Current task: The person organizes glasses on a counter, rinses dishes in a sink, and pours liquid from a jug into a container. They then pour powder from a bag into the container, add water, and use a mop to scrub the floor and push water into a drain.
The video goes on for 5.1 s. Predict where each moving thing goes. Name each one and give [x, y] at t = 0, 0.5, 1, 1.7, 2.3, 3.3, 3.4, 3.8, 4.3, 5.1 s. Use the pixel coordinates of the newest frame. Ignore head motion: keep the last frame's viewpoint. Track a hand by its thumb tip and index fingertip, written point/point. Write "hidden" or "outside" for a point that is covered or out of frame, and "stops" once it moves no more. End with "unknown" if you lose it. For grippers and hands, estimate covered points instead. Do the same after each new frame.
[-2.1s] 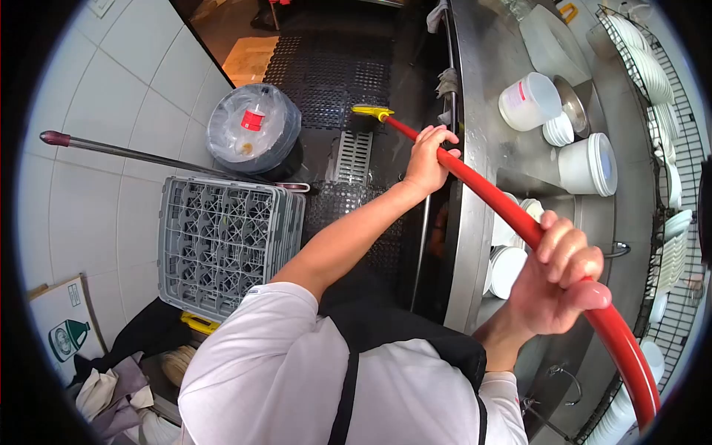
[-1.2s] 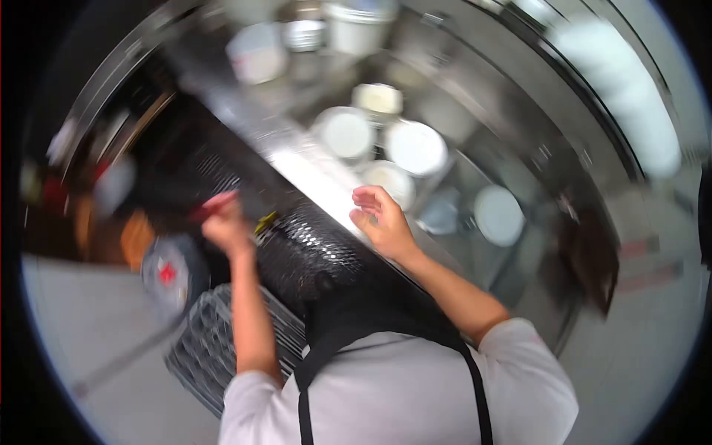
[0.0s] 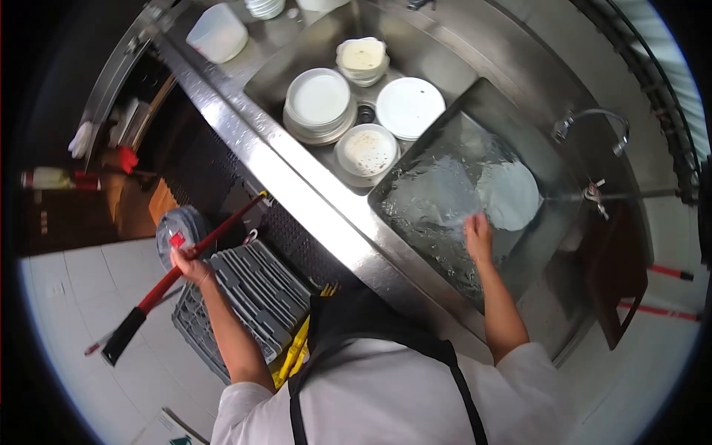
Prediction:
red-handled broom with yellow head: [184, 265] [174, 267] [160, 187] [150, 184] [140, 199] [199, 276] [207, 286] [201, 281] [188, 273] [170, 267]
cut-open translucent plastic jug: [447, 194] [479, 204] [189, 178] [181, 197] [200, 141] [466, 202] [467, 200] [467, 191] [447, 197] [169, 206]
left hand: [171, 248]/[183, 253] [176, 242]/[184, 248] [171, 177]/[174, 184] [157, 175]/[158, 185] [142, 186]/[147, 193] [201, 247]/[208, 255] [206, 259]/[214, 267] [205, 253]/[210, 263] [194, 247]/[199, 254] [175, 245]/[180, 251]
right hand: [464, 217]/[469, 219] [497, 228]/[495, 227] [241, 174]/[243, 180] [182, 186]/[199, 181] [217, 132]/[235, 133] [485, 208]/[505, 212] [478, 215]/[498, 217] [454, 213]/[465, 214] [471, 213]/[470, 224] [200, 199]/[206, 204]

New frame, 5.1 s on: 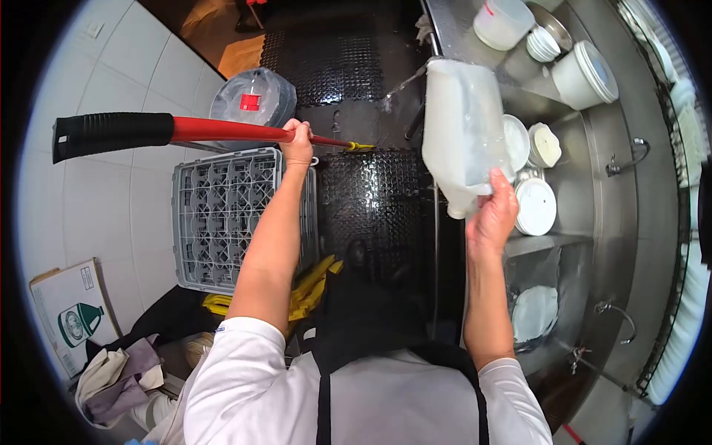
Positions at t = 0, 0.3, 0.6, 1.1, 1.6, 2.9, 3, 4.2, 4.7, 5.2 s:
cut-open translucent plastic jug: [465, 133] [399, 153] [390, 153] [518, 150] [549, 298] [483, 129] [445, 128] [545, 158] [541, 296] [519, 292]
left hand: [305, 121]/[304, 133] [297, 119]/[294, 130] [295, 115]/[292, 126] [302, 113]/[301, 124] [309, 125]/[305, 137] [316, 120]/[314, 131] [312, 120]/[309, 130] [301, 116]/[299, 126] [310, 120]/[307, 130] [320, 124]/[316, 135]
right hand: [497, 170]/[489, 175] [411, 155]/[408, 163] [395, 145]/[403, 153] [545, 179]/[539, 172] [527, 294]/[530, 300] [518, 174]/[510, 181] [476, 160]/[470, 171] [575, 203]/[569, 191] [522, 302]/[525, 307] [522, 310]/[517, 308]

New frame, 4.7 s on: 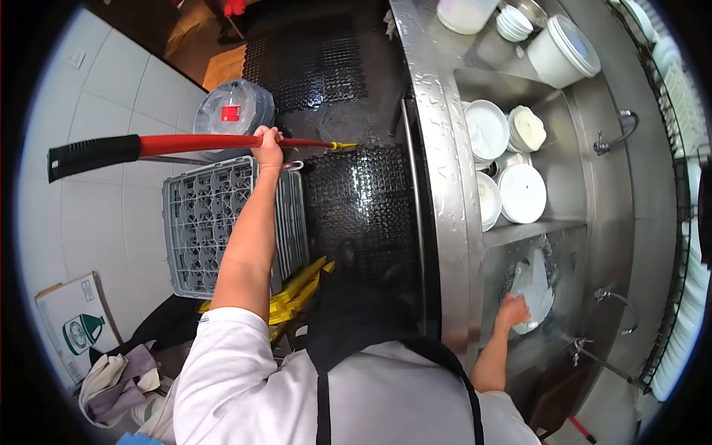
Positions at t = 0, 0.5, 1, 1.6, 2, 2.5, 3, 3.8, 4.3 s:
red-handled broom with yellow head: [239, 141] [247, 145] [246, 123] [237, 126] [227, 128] [231, 135] [251, 141] [290, 76] outside
cut-open translucent plastic jug: [532, 287] [507, 284] [547, 188] [373, 134] [368, 157] [399, 112] [548, 280] [560, 288] [560, 252]
left hand: [273, 127]/[270, 137] [282, 130]/[278, 141] [283, 116]/[283, 127] [271, 117]/[269, 128] [258, 117]/[257, 127] [261, 122]/[258, 132] [299, 131]/[295, 146] [329, 90]/[322, 105] outside
right hand: [511, 294]/[516, 299] [512, 303]/[507, 301] [554, 249]/[550, 244] [390, 143]/[387, 156] [373, 151]/[381, 162] [419, 114]/[422, 135] [558, 307]/[545, 308] [569, 311]/[559, 310] [573, 275]/[563, 274]

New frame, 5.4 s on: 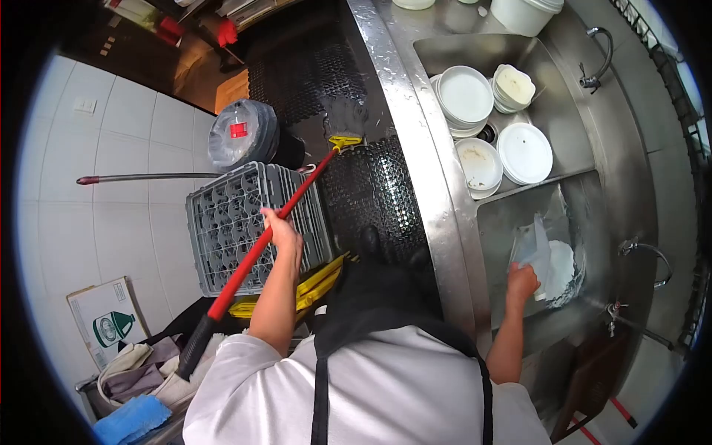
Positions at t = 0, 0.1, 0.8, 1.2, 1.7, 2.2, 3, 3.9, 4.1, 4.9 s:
red-handled broom with yellow head: [270, 231] [270, 239] [248, 199] [267, 115] [286, 69] [261, 83] [255, 129] [253, 148] [250, 144] [239, 148]
cut-open translucent plastic jug: [533, 256] [530, 254] [529, 244] [442, 115] [357, 135] [349, 112] [531, 258] [518, 182] [446, 111] [348, 133]
left hand: [259, 208]/[276, 211] [257, 219]/[274, 222] [261, 176]/[261, 185] [286, 105]/[287, 114] [295, 67]/[297, 73] [277, 82]/[280, 91] [285, 118]/[288, 124] [284, 133]/[286, 139] [281, 130]/[282, 139] [268, 130]/[268, 139]
right hand: [517, 264]/[523, 271] [513, 263]/[520, 270] [528, 284]/[527, 284] [449, 157]/[447, 161] [341, 127]/[347, 142] [323, 103]/[346, 107] [509, 275]/[516, 281] [522, 231]/[523, 224] [447, 152]/[449, 143] [322, 118]/[340, 121]

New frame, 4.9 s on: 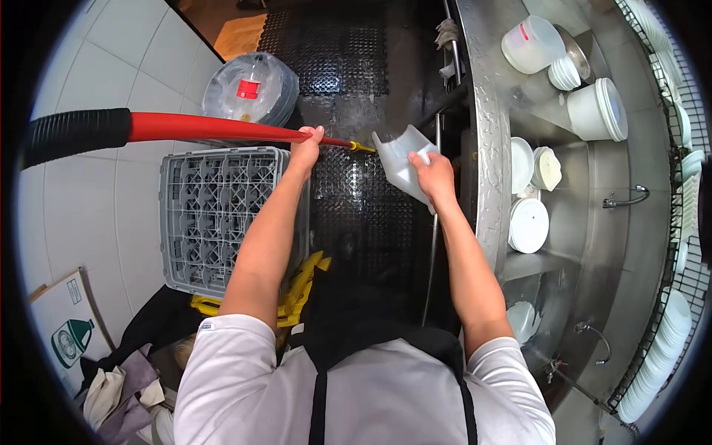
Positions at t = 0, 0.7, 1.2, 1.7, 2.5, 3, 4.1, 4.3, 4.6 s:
red-handled broom with yellow head: [274, 133] [295, 106] [435, 1] [582, 14] [453, 120] [405, 69] [354, 148] [325, 167] [268, 166]
cut-open translucent plastic jug: [406, 164] [529, 333] [513, 324] [513, 324] [513, 324] hidden hidden hidden hidden
left hand: [322, 127]/[317, 137] [343, 116]/[338, 120] outside unknown
right hand: [411, 155]/[421, 161] [542, 332]/[544, 343] [585, 257]/[592, 257] [588, 245]/[592, 242] [405, 131]/[420, 114] [380, 89]/[391, 92] [338, 130]/[350, 142] [307, 164]/[319, 168] [278, 186]/[277, 158]

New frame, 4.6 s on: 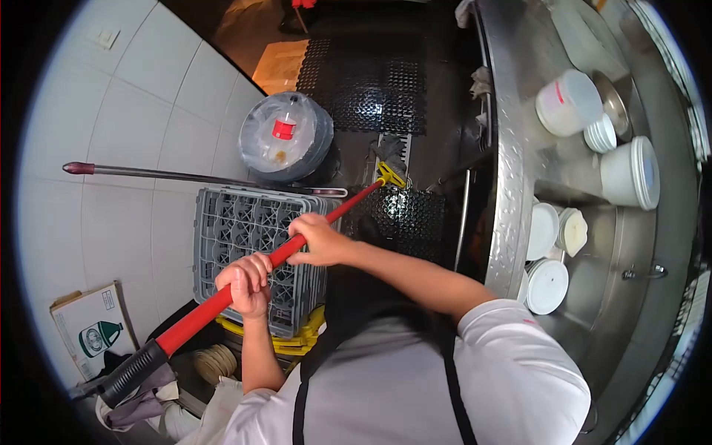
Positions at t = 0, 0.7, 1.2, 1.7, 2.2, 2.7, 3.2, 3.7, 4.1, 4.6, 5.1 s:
red-handled broom with yellow head: [284, 251] [242, 144] [239, 111] [237, 104] [235, 93] [230, 117] [236, 100] [285, 73] [276, 67] [305, 106] outside
left hand: [237, 271]/[249, 289] [202, 152]/[208, 171] [202, 114]/[205, 137] [197, 107]/[198, 128] [198, 92]/[196, 111] [195, 119]/[197, 143] [203, 100]/[202, 121] [240, 61]/[235, 79] [243, 61]/[237, 81] [357, 102]/[355, 113] outside
right hand: [296, 258]/[296, 231] [429, 111]/[432, 118] [419, 93]/[427, 105] [402, 81]/[412, 90] [413, 85]/[424, 87] [418, 106]/[428, 107] [431, 97]/[438, 101] [425, 94]/[432, 95] [436, 90]/[442, 93] [564, 108]/[586, 105] [562, 82]/[576, 98]

